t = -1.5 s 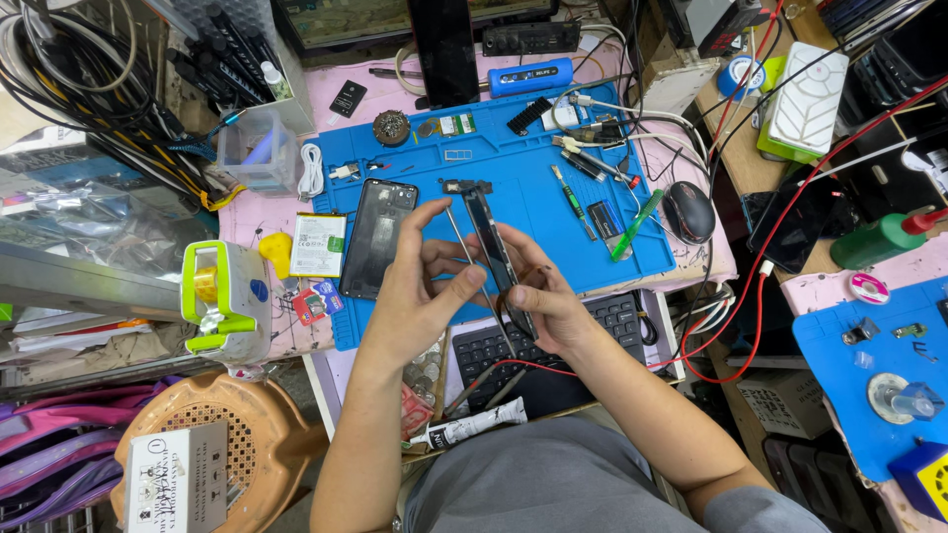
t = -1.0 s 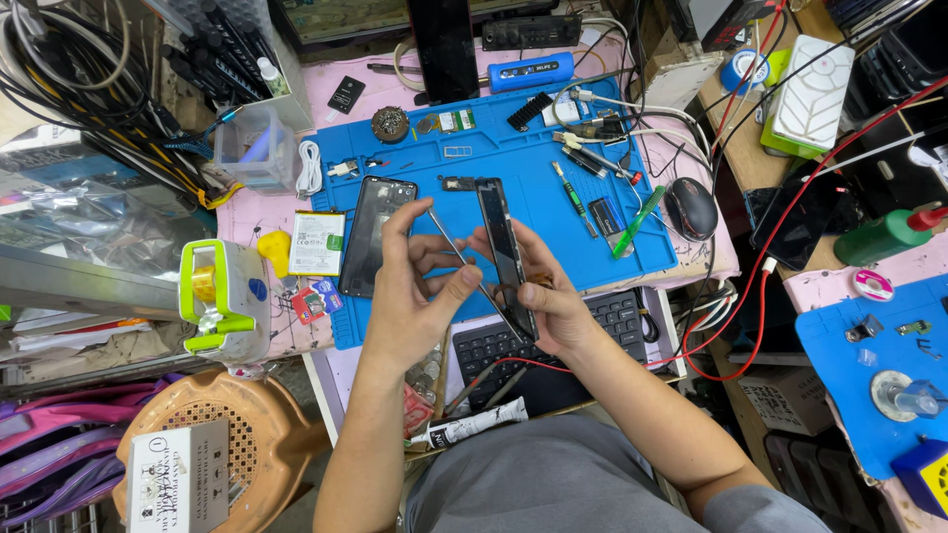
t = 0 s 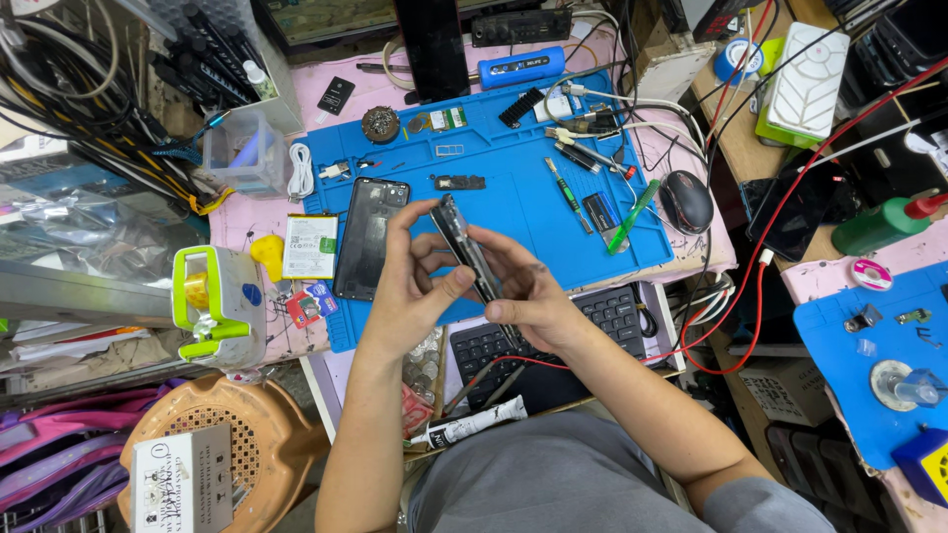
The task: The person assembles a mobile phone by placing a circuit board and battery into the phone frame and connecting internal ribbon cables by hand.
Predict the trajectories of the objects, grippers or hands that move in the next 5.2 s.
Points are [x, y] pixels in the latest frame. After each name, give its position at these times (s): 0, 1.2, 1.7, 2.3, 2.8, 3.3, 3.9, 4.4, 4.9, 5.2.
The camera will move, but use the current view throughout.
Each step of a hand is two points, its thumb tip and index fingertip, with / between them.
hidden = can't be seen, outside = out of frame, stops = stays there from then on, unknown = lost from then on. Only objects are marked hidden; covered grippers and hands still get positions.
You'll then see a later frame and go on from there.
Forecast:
phone frame with circuit board: [477, 266] [443, 252] [465, 264] [467, 262] [478, 241] [479, 239] [476, 236] [496, 254] [517, 269] [521, 274]
left hand: [471, 272]/[435, 203] [405, 248]/[401, 191] [449, 246]/[453, 226] [449, 237]/[455, 218] [459, 260]/[451, 207] [486, 283]/[444, 207] [487, 284]/[440, 206] [498, 300]/[465, 220] [514, 316]/[486, 233] [520, 317]/[490, 235]
right hand: [490, 311]/[472, 233] [514, 297]/[495, 288] [517, 291]/[498, 278] [519, 293]/[498, 279] [523, 289]/[506, 266] [523, 293]/[506, 268] [519, 297]/[505, 259] [516, 288]/[515, 234] [526, 259]/[527, 226] [524, 253]/[531, 218]

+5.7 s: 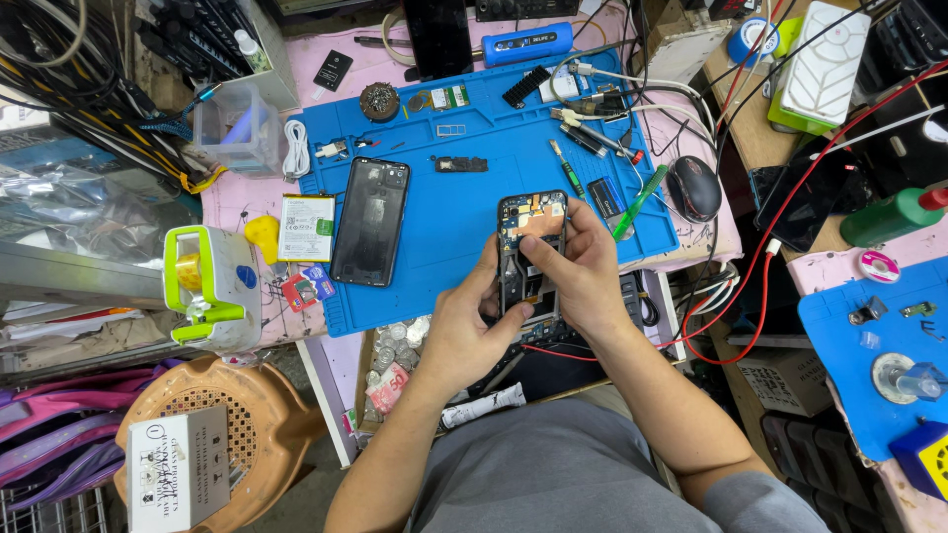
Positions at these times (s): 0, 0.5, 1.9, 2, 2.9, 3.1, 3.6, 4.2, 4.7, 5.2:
phone frame with circuit board: [529, 264] [521, 260] [523, 263] [523, 263] [524, 267] [524, 267] [525, 267] [524, 267] [513, 256] [491, 240]
left hand: [528, 309]/[497, 225] [519, 306]/[485, 223] [522, 312]/[489, 224] [522, 311]/[490, 225] [522, 312]/[492, 228] [520, 313]/[493, 229] [522, 312]/[493, 226] [521, 312]/[493, 227] [513, 297]/[485, 220] [489, 241]/[476, 233]
right hand: [526, 240]/[536, 205] [547, 237]/[534, 199] [548, 251]/[537, 195] [543, 252]/[536, 195] [541, 247]/[532, 206] [542, 251]/[532, 206] [542, 248]/[532, 208] [536, 246]/[529, 208] [520, 230]/[513, 206] [497, 217]/[492, 194]

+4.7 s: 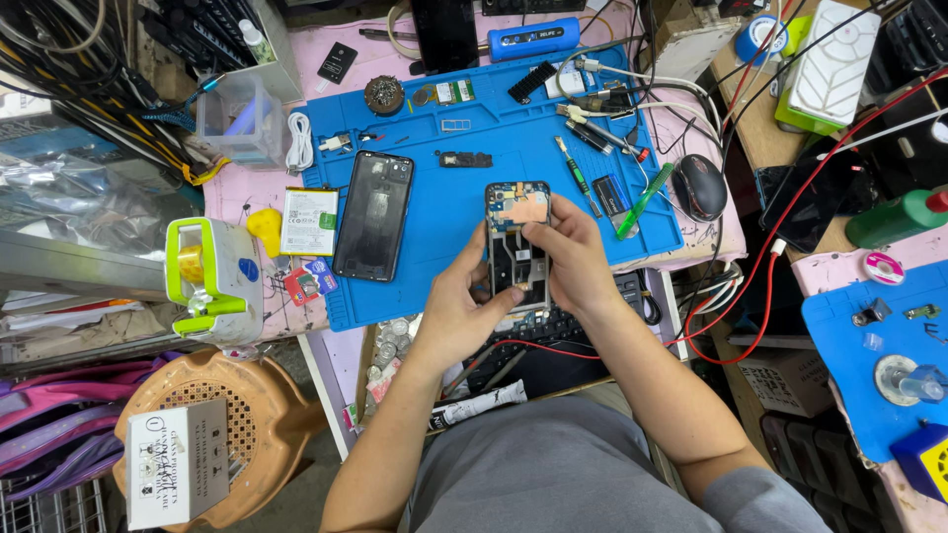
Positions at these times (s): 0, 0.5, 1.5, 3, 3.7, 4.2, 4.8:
phone frame with circuit board: [518, 252] [496, 237] [510, 211] stops
white phone battery with yellow edges: [310, 222] [310, 222] [310, 207] [292, 201] [367, 197] [437, 198] [493, 223]
left hand: [518, 293]/[491, 215] [494, 237]/[482, 228] [301, 197]/[282, 183] [282, 193]/[261, 193] [349, 189]/[334, 168] [414, 188]/[414, 167] [487, 248]/[487, 180]
right hand: [527, 225]/[519, 201] [502, 213]/[498, 188] [495, 273]/[492, 236] [508, 245]/[500, 227] [516, 239]/[506, 223] [525, 237]/[513, 222] [511, 242]/[511, 215]

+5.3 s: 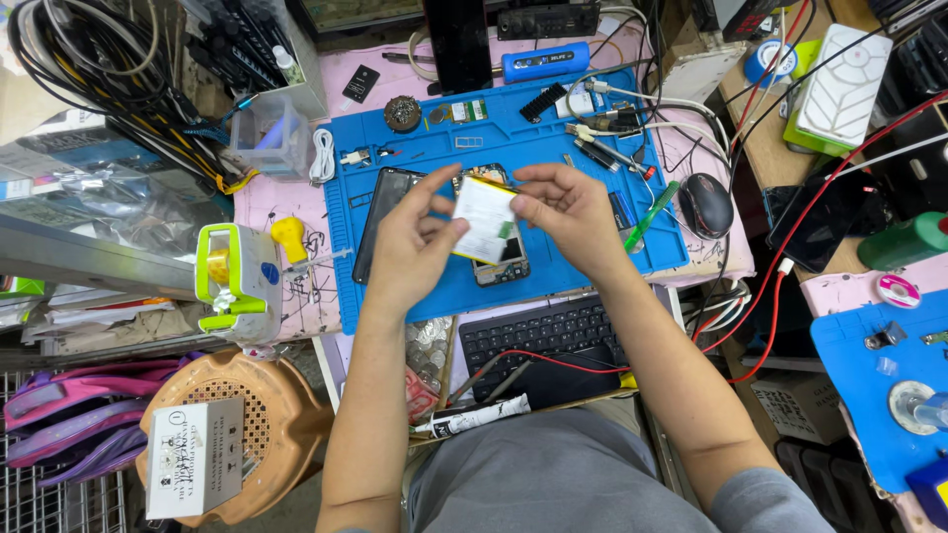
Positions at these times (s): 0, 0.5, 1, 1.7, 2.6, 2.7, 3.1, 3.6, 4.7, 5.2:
phone frame with circuit board: [498, 255] [498, 255] [498, 255] [498, 255] [498, 255] [498, 255] [494, 218] [490, 230] stops
white phone battery with yellow edges: [483, 219] [450, 219] [466, 231] [484, 232] [492, 236] [493, 236] [496, 235] [499, 248] [507, 250] [512, 251]
left hand: [464, 227]/[451, 176] [444, 235]/[419, 187] [460, 245]/[439, 196] [479, 249]/[463, 200] [489, 253]/[460, 188] [491, 254]/[446, 177] [493, 247]/[462, 201] [494, 257]/[484, 239] [505, 259]/[487, 244] [509, 258]/[496, 242]
right hand: [519, 204]/[519, 178] [506, 221]/[520, 203] [506, 216]/[507, 214] [515, 221]/[512, 211] [520, 222]/[517, 212] [520, 223]/[517, 211] [515, 233]/[517, 211] [530, 213]/[519, 199] [520, 204]/[519, 197] [532, 207]/[527, 198]

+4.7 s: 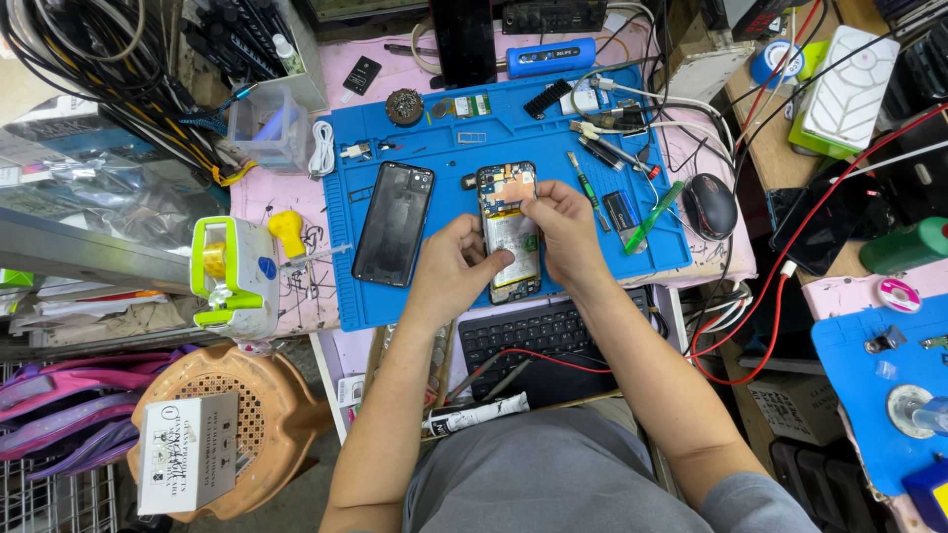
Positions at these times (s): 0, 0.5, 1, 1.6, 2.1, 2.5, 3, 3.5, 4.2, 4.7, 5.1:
phone frame with circuit board: [510, 232] [516, 232] [524, 241] [391, 209] [435, 209] [475, 211] [483, 211] [487, 209] [492, 209] [496, 208] [499, 199]
white phone battery with yellow edges: [512, 247] [518, 249] [528, 258] [403, 217] [447, 217] [482, 219] [491, 221] [495, 220] [498, 220] [502, 218] [505, 211]
small black phone speaker module: [470, 181] [470, 181] [470, 181] [481, 178] [522, 162] [530, 227] [505, 270] [517, 263] [516, 267] [521, 262] [530, 255]
left hand: [512, 257]/[493, 241] [515, 255]/[502, 239] [525, 264]/[511, 240] [392, 222]/[377, 200] [444, 226]/[417, 194] [480, 233]/[453, 188] [488, 238]/[462, 187] [502, 269]/[462, 187] [503, 267]/[467, 185] [511, 262]/[467, 185] [514, 257]/[470, 187]
right hand: [526, 201]/[525, 193] [539, 203]/[534, 195] [535, 210]/[536, 202] [499, 187]/[487, 164] [532, 176]/[539, 170] [552, 243]/[549, 225] [531, 264]/[524, 258] [526, 262]/[530, 232] [537, 255]/[535, 258] [538, 251]/[535, 249] [526, 258]/[529, 245]

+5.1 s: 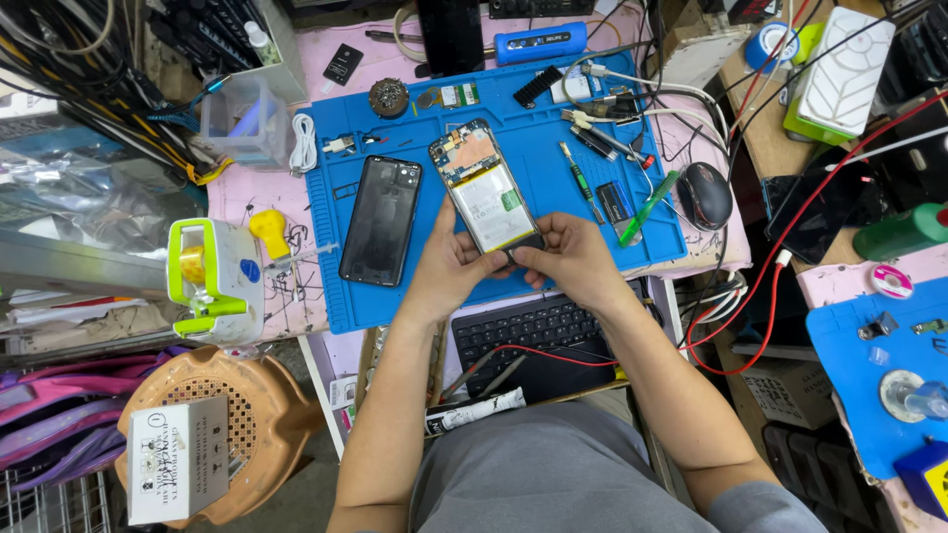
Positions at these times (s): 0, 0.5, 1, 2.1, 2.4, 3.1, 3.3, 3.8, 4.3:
white phone battery with yellow edges: [493, 206] [487, 204] stops
white charging cable: hidden hidden hidden hidden [626, 410] [686, 423] [695, 426] [700, 408] [700, 408]
left hand: [503, 252]/[456, 181] [503, 253]/[496, 220] [495, 248]/[486, 218] [497, 253]/[488, 224] [496, 249]/[485, 220] [496, 253]/[488, 222] stops
right hand: [515, 253]/[518, 240] [518, 252]/[516, 236] [581, 237]/[568, 220] [674, 400]/[670, 381] [649, 379]/[652, 354] [672, 377]/[665, 378] [679, 378]/[672, 389] [691, 379]/[699, 372] [714, 399]/[732, 402]

